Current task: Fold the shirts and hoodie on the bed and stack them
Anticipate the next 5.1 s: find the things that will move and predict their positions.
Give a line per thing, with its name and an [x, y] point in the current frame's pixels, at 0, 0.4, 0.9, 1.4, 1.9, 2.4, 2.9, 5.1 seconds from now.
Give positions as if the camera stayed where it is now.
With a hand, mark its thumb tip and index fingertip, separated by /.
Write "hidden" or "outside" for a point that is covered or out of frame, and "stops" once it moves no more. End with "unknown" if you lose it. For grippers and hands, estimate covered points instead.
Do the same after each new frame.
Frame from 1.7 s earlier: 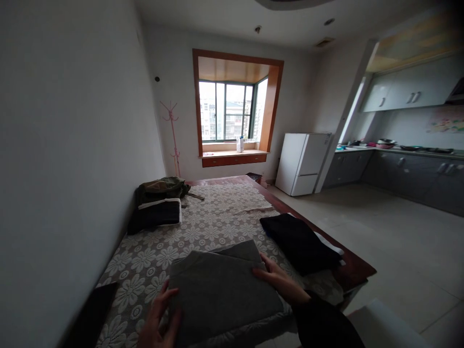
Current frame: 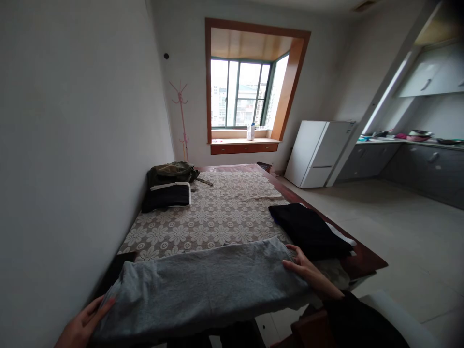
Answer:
gray T-shirt: [203, 288] [210, 270] [208, 229] [207, 230] [207, 229] [213, 242] [215, 261] hidden
left hand: [112, 300]/[111, 301] [132, 264]/[127, 259] [159, 229]/[155, 223] unknown
right hand: [283, 260]/[283, 246] [286, 242]/[279, 233] [268, 221]/[259, 214] [261, 215]/[255, 204] [265, 208]/[262, 208] [297, 238]/[293, 239] [278, 235]/[278, 236] unknown

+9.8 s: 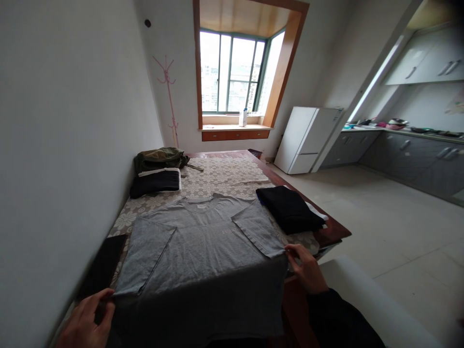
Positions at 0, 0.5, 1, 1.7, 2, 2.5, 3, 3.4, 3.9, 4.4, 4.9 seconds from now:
left hand: [107, 304]/[112, 293] [108, 304]/[114, 294] [110, 301]/[110, 294] [109, 302]/[114, 293] [113, 299]/[118, 285] [112, 301]/[119, 289] [119, 290]/[131, 276] [143, 252]/[144, 236] [150, 256]/[150, 240] [156, 227]/[148, 222] [159, 223]/[145, 216]
right hand: [288, 254]/[285, 250] [288, 255]/[285, 250] [152, 310]/[150, 301] [132, 302]/[136, 299] [128, 308]/[138, 299] [132, 259]/[136, 236] [127, 266]/[124, 247] [135, 269]/[128, 248] [175, 251]/[175, 231] [245, 208]/[253, 199] [238, 207]/[246, 198]

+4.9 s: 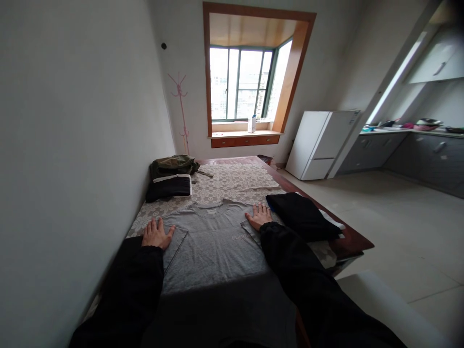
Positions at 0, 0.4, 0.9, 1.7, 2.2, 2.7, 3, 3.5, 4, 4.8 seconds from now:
left hand: [172, 227]/[159, 220] [172, 227]/[161, 219] [178, 228]/[161, 218] [182, 229]/[156, 220] [182, 229]/[156, 221] [184, 229]/[185, 218] [196, 223]/[193, 212] [197, 218]/[192, 208] [197, 218]/[192, 208] [193, 216]/[181, 210]
right hand: [247, 214]/[256, 204] [247, 214]/[255, 205] [244, 215]/[254, 205] [246, 220]/[265, 209] [244, 219]/[264, 208] [239, 220]/[239, 210] [228, 216]/[229, 206] [227, 212]/[230, 203] [226, 212]/[229, 203] unknown

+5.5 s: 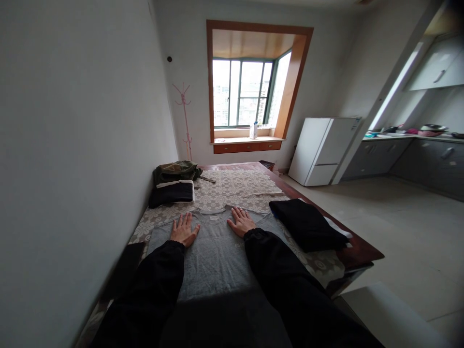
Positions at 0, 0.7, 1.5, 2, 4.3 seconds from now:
left hand: [198, 226]/[192, 215] [214, 242]/[210, 228] outside/[208, 346] [189, 320]/[194, 320] outside
right hand: [228, 221]/[232, 210] [220, 236]/[213, 225] outside [257, 303]/[249, 300] outside/[312, 339]

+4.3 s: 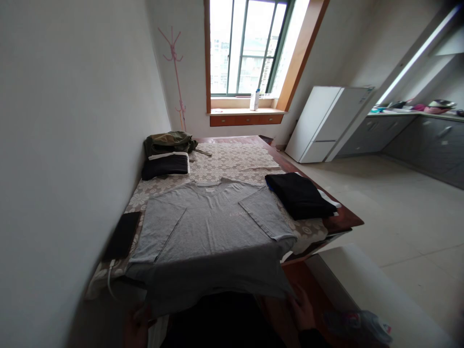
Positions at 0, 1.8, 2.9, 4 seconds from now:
gray T-shirt: [214, 244] [217, 225] [215, 216] [215, 218]
left hand: [151, 301]/[145, 303] [120, 198]/[119, 197] [157, 182]/[157, 182] [157, 182]/[153, 180]
right hand: [291, 291]/[290, 283] [308, 181]/[303, 183] [263, 176]/[261, 176] [264, 174]/[262, 171]

